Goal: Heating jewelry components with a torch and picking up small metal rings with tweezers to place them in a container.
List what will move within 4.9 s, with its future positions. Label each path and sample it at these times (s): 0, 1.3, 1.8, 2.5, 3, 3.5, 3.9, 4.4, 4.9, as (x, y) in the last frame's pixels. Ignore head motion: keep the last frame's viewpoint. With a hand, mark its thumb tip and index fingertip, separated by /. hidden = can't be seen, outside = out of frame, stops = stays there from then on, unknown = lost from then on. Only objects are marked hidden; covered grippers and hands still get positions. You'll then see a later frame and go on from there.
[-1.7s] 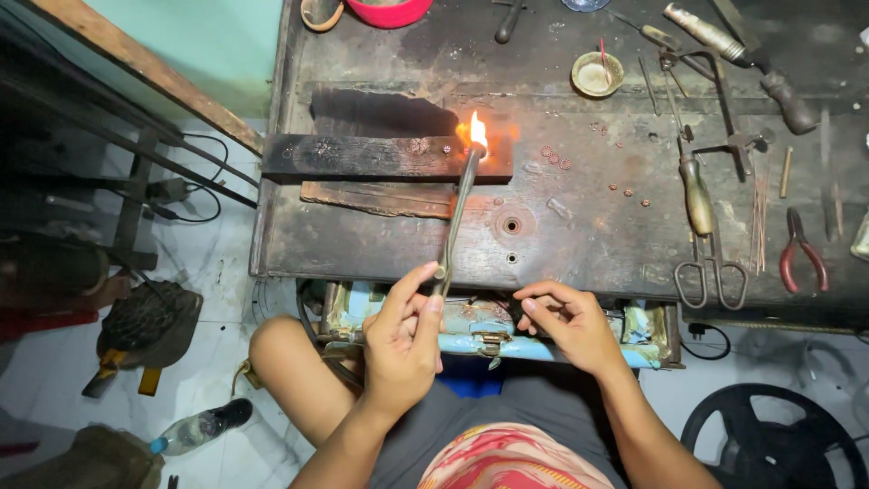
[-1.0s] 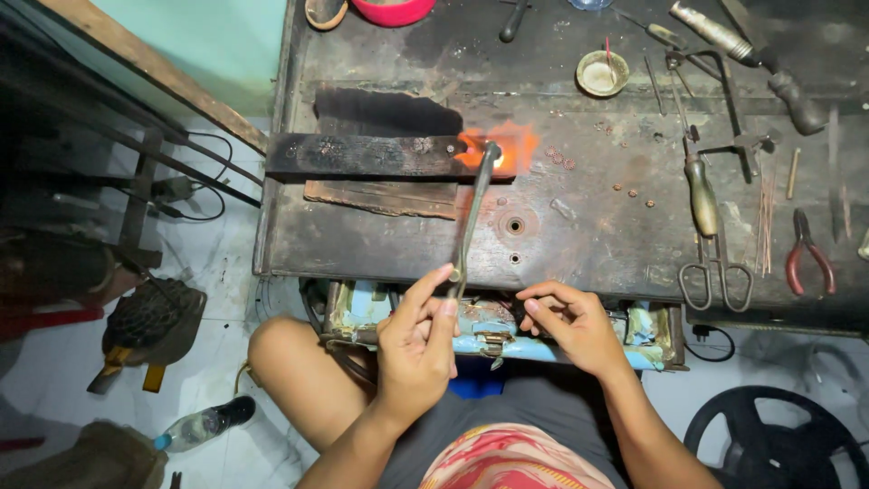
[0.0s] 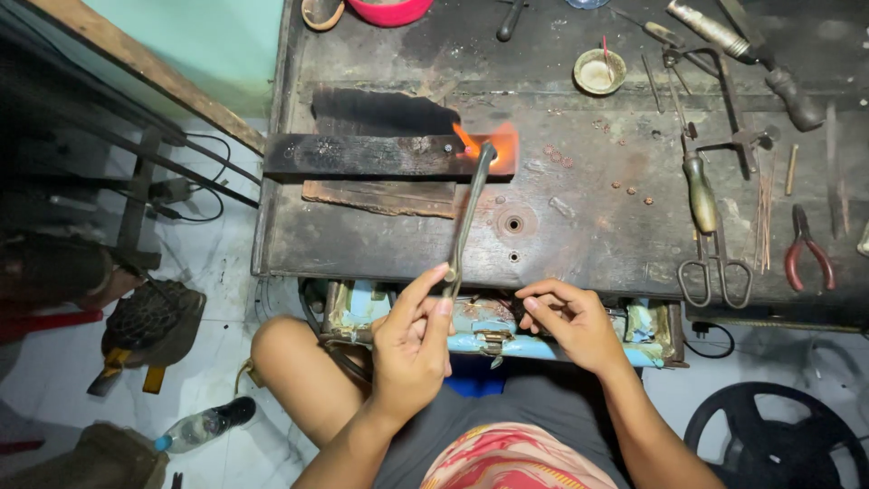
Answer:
metal gas torch: (467, 220) (455, 218) (462, 219) (459, 213) (453, 214) (454, 218) (447, 215) stops
left hand: (445, 304)/(445, 269) (435, 306)/(431, 270) (440, 306)/(438, 271) (440, 300)/(441, 264) (435, 299)/(432, 263) (438, 302)/(434, 267) (433, 301)/(427, 267) stops

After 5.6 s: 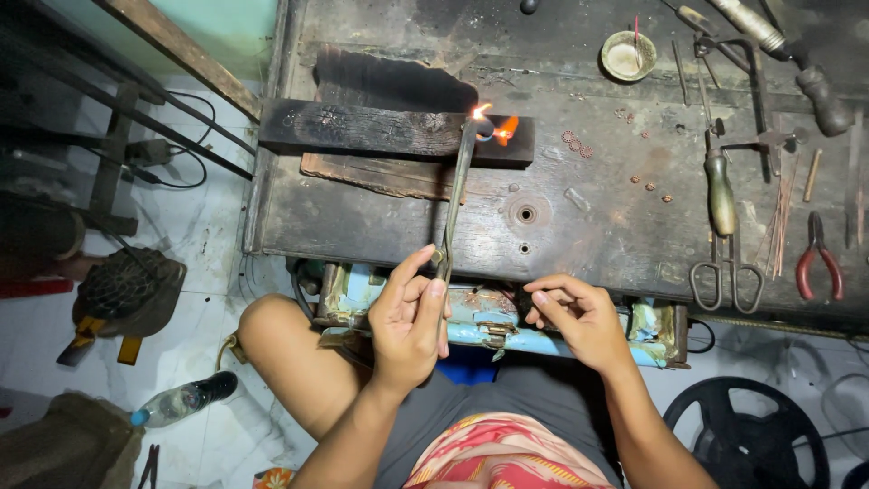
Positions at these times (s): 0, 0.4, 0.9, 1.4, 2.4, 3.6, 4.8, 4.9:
metal gas torch: (455, 197) (459, 196) (513, 211) (532, 217) (530, 215) (532, 217) (527, 212) (525, 212)
left hand: (435, 287)/(432, 251) (439, 284)/(438, 249) (476, 301)/(486, 270) (485, 300)/(512, 272) (485, 296)/(510, 268) (484, 295)/(517, 268) (484, 290)/(514, 262) (482, 291)/(513, 263)

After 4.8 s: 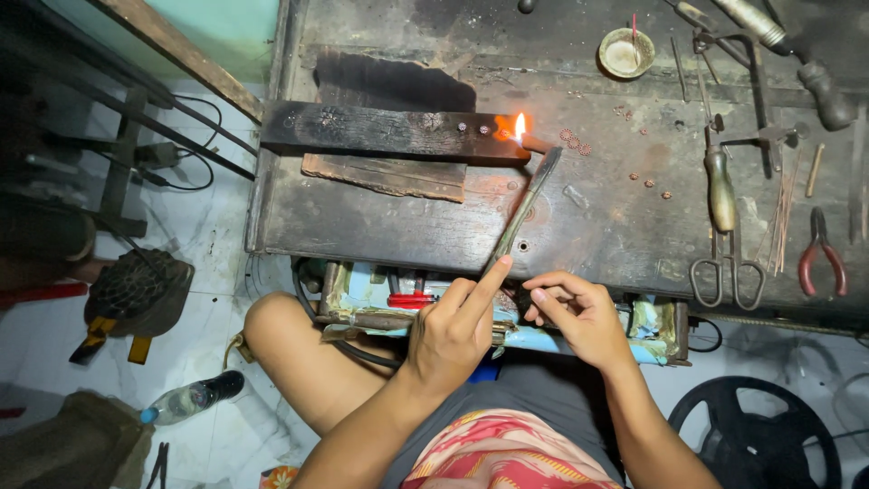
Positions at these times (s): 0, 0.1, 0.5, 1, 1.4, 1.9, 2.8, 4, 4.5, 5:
metal gas torch: (523, 211) (521, 211) (512, 210) (507, 202) (96, 212) outside (178, 47) hidden hidden hidden
left hand: (481, 288)/(510, 260) (480, 289)/(509, 261) (474, 287)/(503, 259) (467, 283)/(493, 255) (195, 290)/(141, 266) outside (153, 95)/(146, 95) (259, 174)/(264, 174) (219, 289)/(214, 291) (385, 317)/(382, 306)
right hand: (534, 294)/(523, 287) (534, 294)/(523, 287) (535, 294)/(524, 286) (535, 295)/(525, 286) (525, 315)/(522, 302) (486, 354)/(488, 319) (480, 350)/(489, 313) (482, 351)/(489, 328) (589, 377)/(594, 376) (611, 325)/(602, 334)

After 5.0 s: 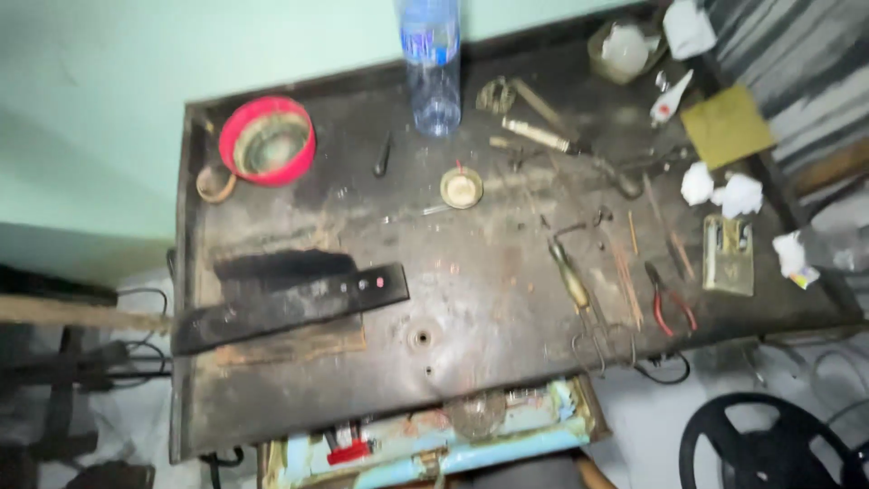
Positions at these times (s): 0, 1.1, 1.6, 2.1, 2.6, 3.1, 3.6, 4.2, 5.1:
light blue drawer: (432, 462) (430, 452) (436, 445) outside outside stops
ribbed clear glass bowl: (475, 412) (475, 412) (475, 412) (475, 412) (475, 412) (475, 412) (475, 412) (475, 412) (505, 475)
left hand: (353, 459)/(348, 448) (443, 479)/(429, 440) (448, 467)/(433, 443) outside outside (392, 403)/(386, 401) (397, 422)/(399, 421) outside/(395, 484) (400, 488)/(397, 486)

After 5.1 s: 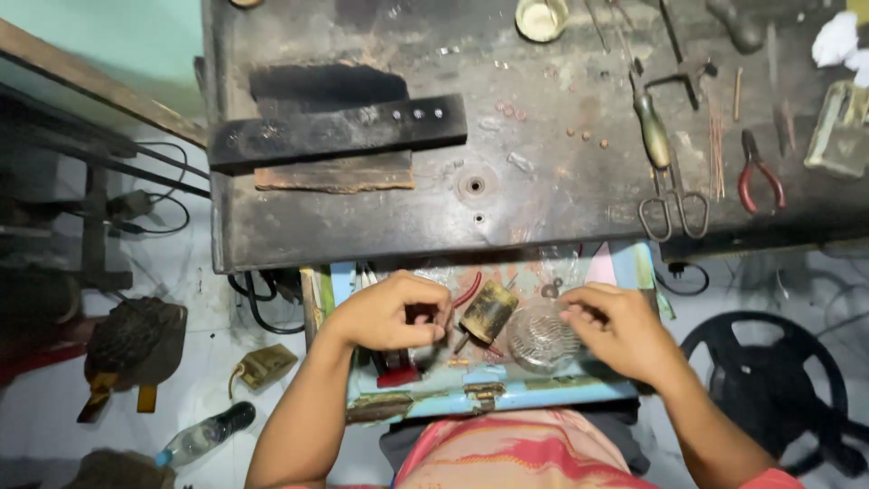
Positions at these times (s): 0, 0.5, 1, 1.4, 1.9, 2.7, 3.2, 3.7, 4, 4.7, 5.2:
ribbed clear glass bowl: (543, 337) (450, 195) (451, 178) (449, 181) (452, 182) (456, 178) (455, 176) (456, 178) (459, 176) (458, 173) (461, 167)
metal tweezers: hidden (385, 177) (379, 151) (372, 152) (373, 150) (415, 195) (386, 148) (389, 151) (416, 198) (404, 141) (404, 142)
small metal ring: (396, 115) (396, 115) (396, 115) (396, 115) (393, 116) (456, 178) hidden hidden hidden hidden hidden
small metal ring: (418, 114) (418, 114) (418, 114) (418, 114) (418, 114) (418, 114) (418, 114) (420, 123) (459, 174) hidden hidden
left hand: (444, 331)/(441, 328) (373, 193)/(373, 185) (374, 155)/(370, 159) (367, 154)/(366, 161) (367, 154)/(368, 159) (418, 186)/(414, 192) (379, 151)/(380, 154) (383, 153)/(382, 158) (429, 188)/(426, 189) (396, 150)/(396, 153) (398, 148)/(397, 147)
right hand: (573, 318)/(559, 305) (488, 178)/(487, 152) (453, 216)/(478, 152) (453, 216)/(476, 154) (456, 215)/(478, 157) (458, 214)/(480, 154) (457, 212)/(481, 154) (457, 214)/(481, 155) (459, 213)/(483, 153) stops

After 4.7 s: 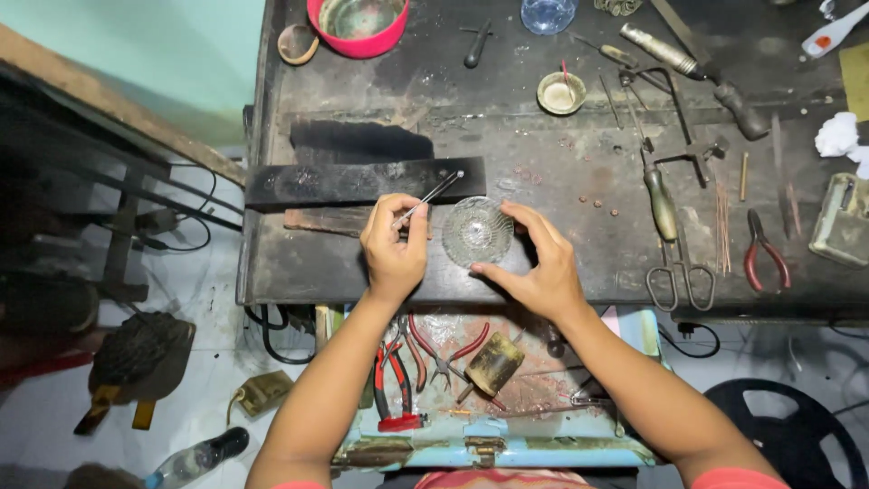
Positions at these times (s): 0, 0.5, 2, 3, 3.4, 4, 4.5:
ribbed clear glass bowl: (477, 234) (479, 229) (480, 234) (481, 234) (477, 241) (510, 106) (499, 83)
metal tweezers: (428, 198) (428, 199) (441, 224) (429, 221) (418, 210) (406, 219) (437, 244)
small metal ring: (460, 174) (461, 176) (473, 194) hidden hidden hidden hidden
left hand: (420, 205)/(419, 208) (422, 204)/(421, 203) (441, 224)/(439, 226) (423, 222)/(420, 226) (410, 214)/(408, 218) (396, 222)/(390, 218) (433, 242)/(431, 246)
right hand: (474, 266)/(501, 211) (476, 264)/(502, 209) (477, 268)/(503, 213) (471, 271)/(506, 203) (464, 276)/(499, 194) (487, 138)/(540, 55) (526, 97)/(574, 10)

